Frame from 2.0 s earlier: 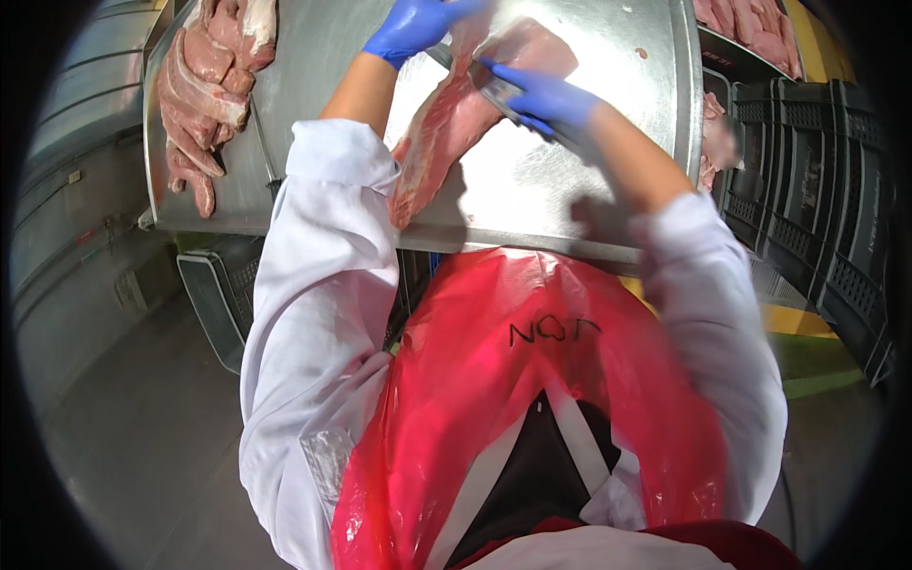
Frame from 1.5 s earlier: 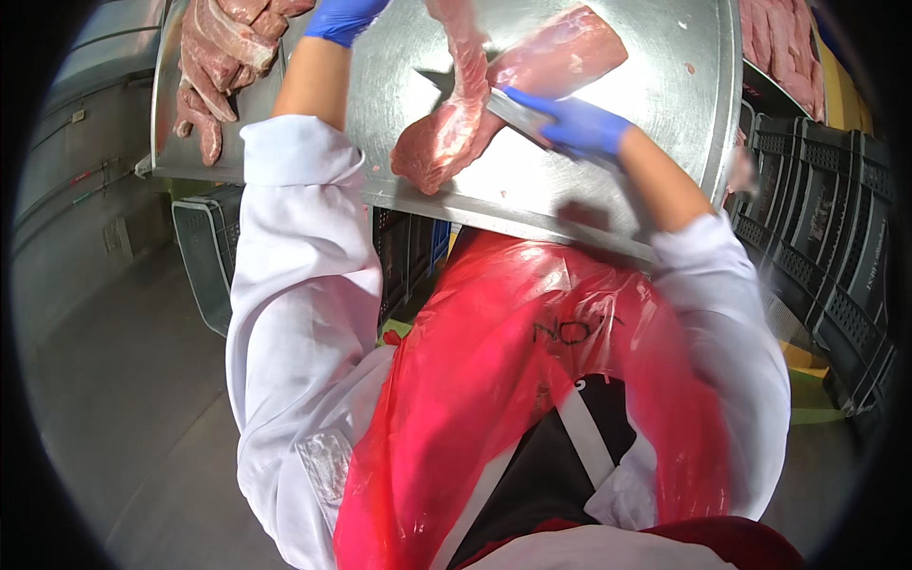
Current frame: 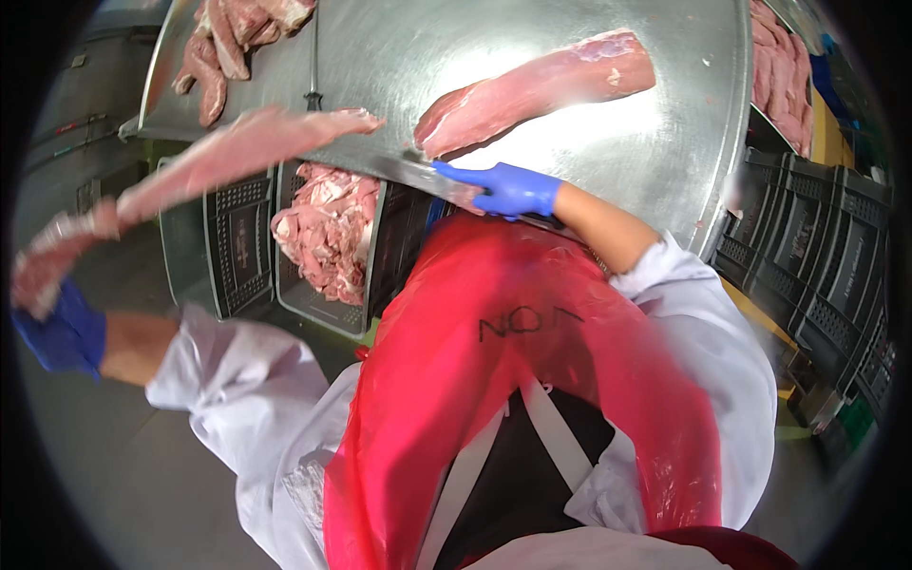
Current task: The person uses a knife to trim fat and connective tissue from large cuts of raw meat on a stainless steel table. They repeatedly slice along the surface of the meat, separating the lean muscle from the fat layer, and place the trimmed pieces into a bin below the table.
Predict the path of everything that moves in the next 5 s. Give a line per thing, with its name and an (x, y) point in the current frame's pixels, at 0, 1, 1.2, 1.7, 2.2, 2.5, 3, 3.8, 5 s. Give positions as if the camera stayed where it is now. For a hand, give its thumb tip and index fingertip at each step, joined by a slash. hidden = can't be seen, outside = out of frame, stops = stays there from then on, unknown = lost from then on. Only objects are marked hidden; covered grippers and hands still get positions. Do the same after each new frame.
black-handled butcher knife: (453, 187) (621, 62) (689, 110) (719, 202) (718, 179) (676, 130) (681, 162) (624, 134) (534, 151)
lean pink pork loin: (534, 88) (519, 80) (564, 60) (564, 127) (613, 164) (613, 169) (610, 150) (578, 126) hidden
strip of meat trimming: hidden hidden hidden hidden hidden hidden (671, 94) (643, 68) hidden
right hand: (478, 195)/(443, 158) (620, 74)/(632, 42) (683, 123)/(702, 97) (710, 209)/(732, 195) (711, 184)/(731, 157) (690, 167)/(691, 120) (691, 176)/(675, 133) (642, 161)/(625, 119) (543, 162)/(530, 113)

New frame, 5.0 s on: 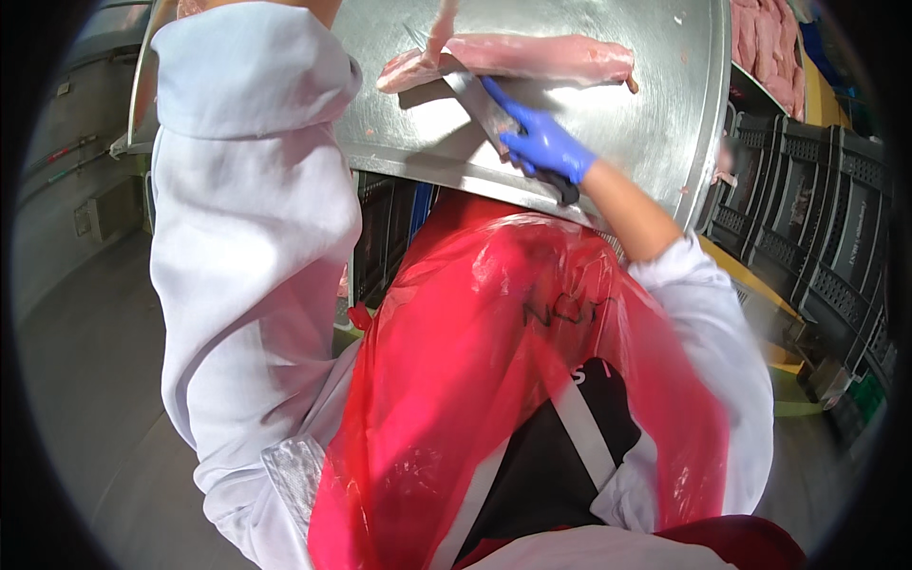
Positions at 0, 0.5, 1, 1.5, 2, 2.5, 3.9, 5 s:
black-handled butcher knife: (493, 123) (416, 81) (508, 93) (637, 87) (684, 198) (668, 151) (623, 82) (665, 104)
lean pink pork loin: hidden hidden (487, 68) (501, 63) (510, 57) (515, 58) (520, 58) (535, 58)
right hand: (503, 133)/(486, 84) (410, 78)/(402, 33) (512, 112)/(507, 66) (627, 112)/(657, 72) (669, 220)/(700, 193) (659, 175)/(686, 143) (617, 76)/(634, 55) (655, 123)/(677, 93)

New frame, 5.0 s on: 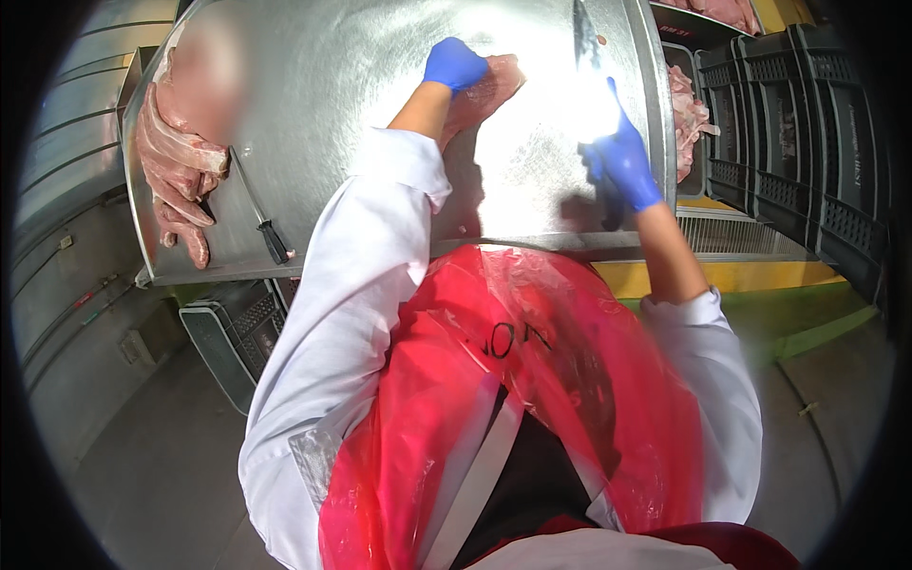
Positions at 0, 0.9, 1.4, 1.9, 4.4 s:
black-handled butcher knife: (598, 107) (476, 94) (488, 165) (438, 122) (314, 267)
lean pink pork loin: (459, 114) (431, 143) (422, 149) (409, 164) (393, 159)
strip of meat trimming: hidden (447, 64) (428, 82) (408, 97) (161, 308)
left hand: (486, 61)/(471, 65) (438, 40)/(441, 45) (415, 17)/(416, 22) (382, 10)/(383, 12) unknown
right hand: (594, 134)/(608, 87) (475, 105)/(471, 66) (487, 161)/(475, 116) (455, 148)/(442, 111) (349, 276)/(307, 247)

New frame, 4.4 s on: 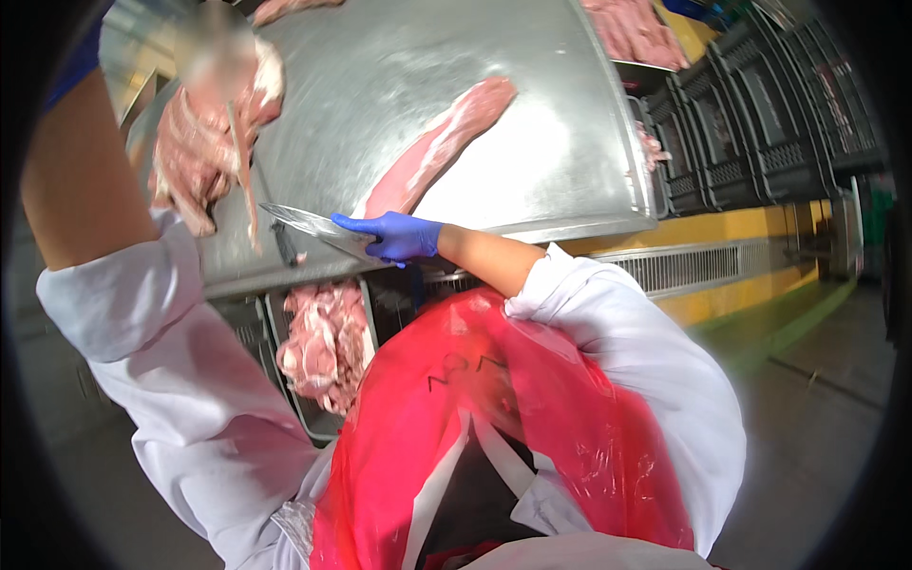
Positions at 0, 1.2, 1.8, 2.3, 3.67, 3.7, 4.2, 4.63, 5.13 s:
black-handled butcher knife: (346, 239) (517, 100) (515, 112) (504, 129) (476, 155) (476, 166) (491, 200) (450, 152) (436, 193)
lean pink pork loin: (435, 150) (435, 150) (458, 143) (458, 143) (441, 160) (438, 162) (436, 176) (436, 174) (425, 172)
strip of meat trimming: hidden hidden hidden hidden (462, 109) (458, 108) (410, 128) (436, 134) (409, 137)
right hand: (382, 251)/(344, 217) (511, 103)/(523, 80) (511, 112)/(525, 84) (506, 136)/(508, 116) (475, 151)/(481, 126) (475, 162)/(481, 135) (494, 210)/(492, 175) (449, 150)/(451, 119) (438, 196)/(434, 161)

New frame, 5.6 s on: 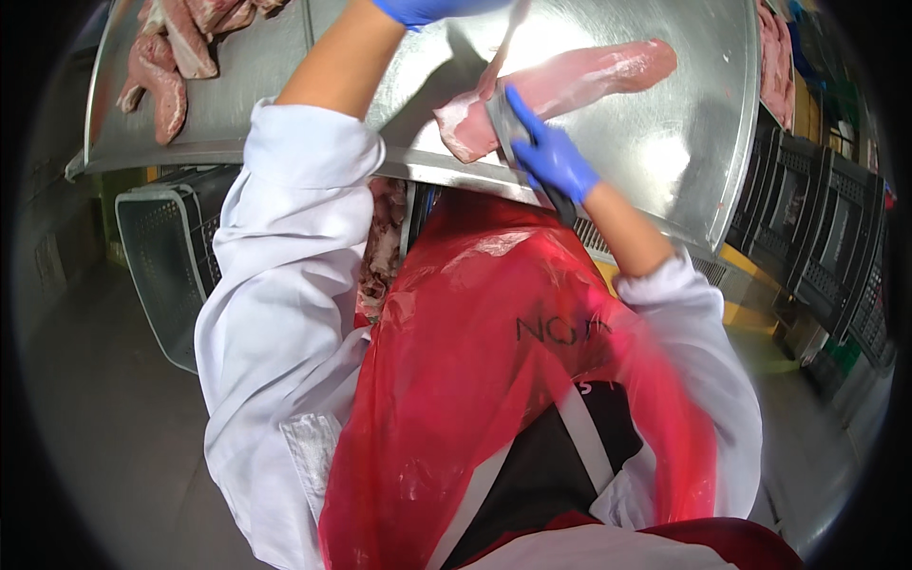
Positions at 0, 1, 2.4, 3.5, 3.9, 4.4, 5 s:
black-handled butcher knife: (516, 142) (451, 161) (653, 111) (613, 141) (592, 150) (599, 112) (641, 60)
lean pink pork loin: (549, 88) (563, 89) (529, 67) (549, 65) (570, 71) (554, 74) (565, 107)
strip of meat trimming: (502, 50) (148, 201) hidden hidden hidden hidden hidden
strip of meat trimming: hidden hidden hidden (555, 57) (525, 48) (318, 254) hidden
left hand: outside (40, 312)/(35, 294) (607, 56)/(592, 53) (542, 9)/(536, 14) (498, 38)/(483, 42) (272, 272)/(267, 271) (529, 127)/(535, 116)
right hand: (516, 141)/(511, 92) (495, 171)/(453, 141) (651, 119)/(672, 90) (622, 152)/(607, 109) (604, 159)/(586, 119) (601, 114)/(592, 75) (633, 79)/(648, 45)

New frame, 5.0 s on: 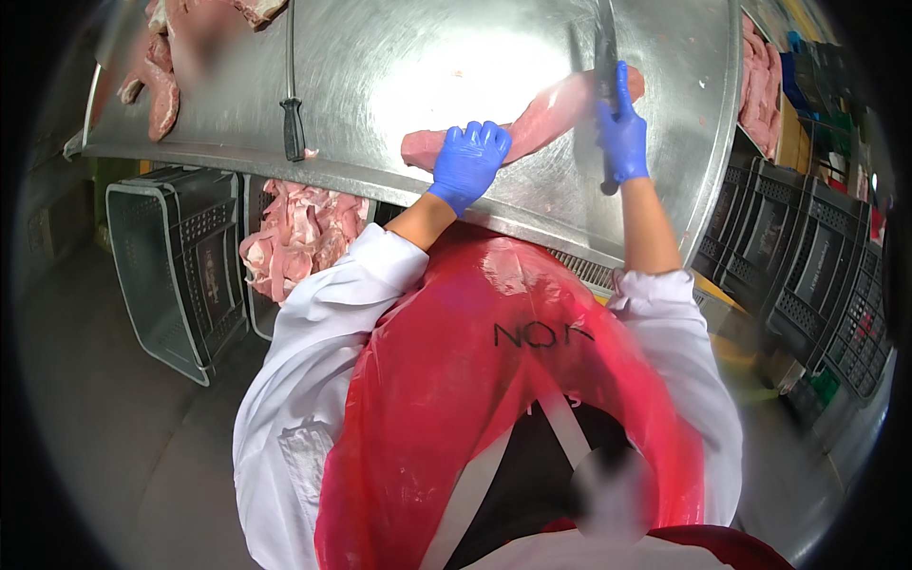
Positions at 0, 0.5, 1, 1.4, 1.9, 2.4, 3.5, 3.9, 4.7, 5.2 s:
black-handled butcher knife: (607, 85) (558, 224) (649, 241) (659, 265) (682, 200) (636, 175) (646, 176) (670, 209) (675, 220) (647, 154)
lean pink pork loin: (524, 133) (581, 98) (581, 98) (566, 97) (824, 57) hidden hidden hidden hidden hidden
half portion of pork loin: hidden (443, 95) (794, 67) hidden hidden hidden hidden hidden hidden hidden
fat-streaked pork loin: outside outside outside outside outside outside outside (518, 52) (597, 81) (609, 85)
left hand: (487, 151)/(494, 141) (466, 88)/(446, 72) (783, 40)/(763, 28) (562, 108)/(543, 79) (816, 51)/(802, 44) outside (471, 77)/(452, 39) (559, 132)/(585, 108) (647, 131)/(642, 121) (650, 106)/(642, 97)
right hand: (598, 105)/(616, 71) (565, 251)/(568, 207) (637, 267)/(666, 240) (649, 283)/(670, 259) (673, 226)/(692, 199) (635, 188)/(655, 162) (640, 185)/(662, 165) (666, 211)/(687, 202) (667, 226)/(693, 216) (645, 162)/(664, 136)

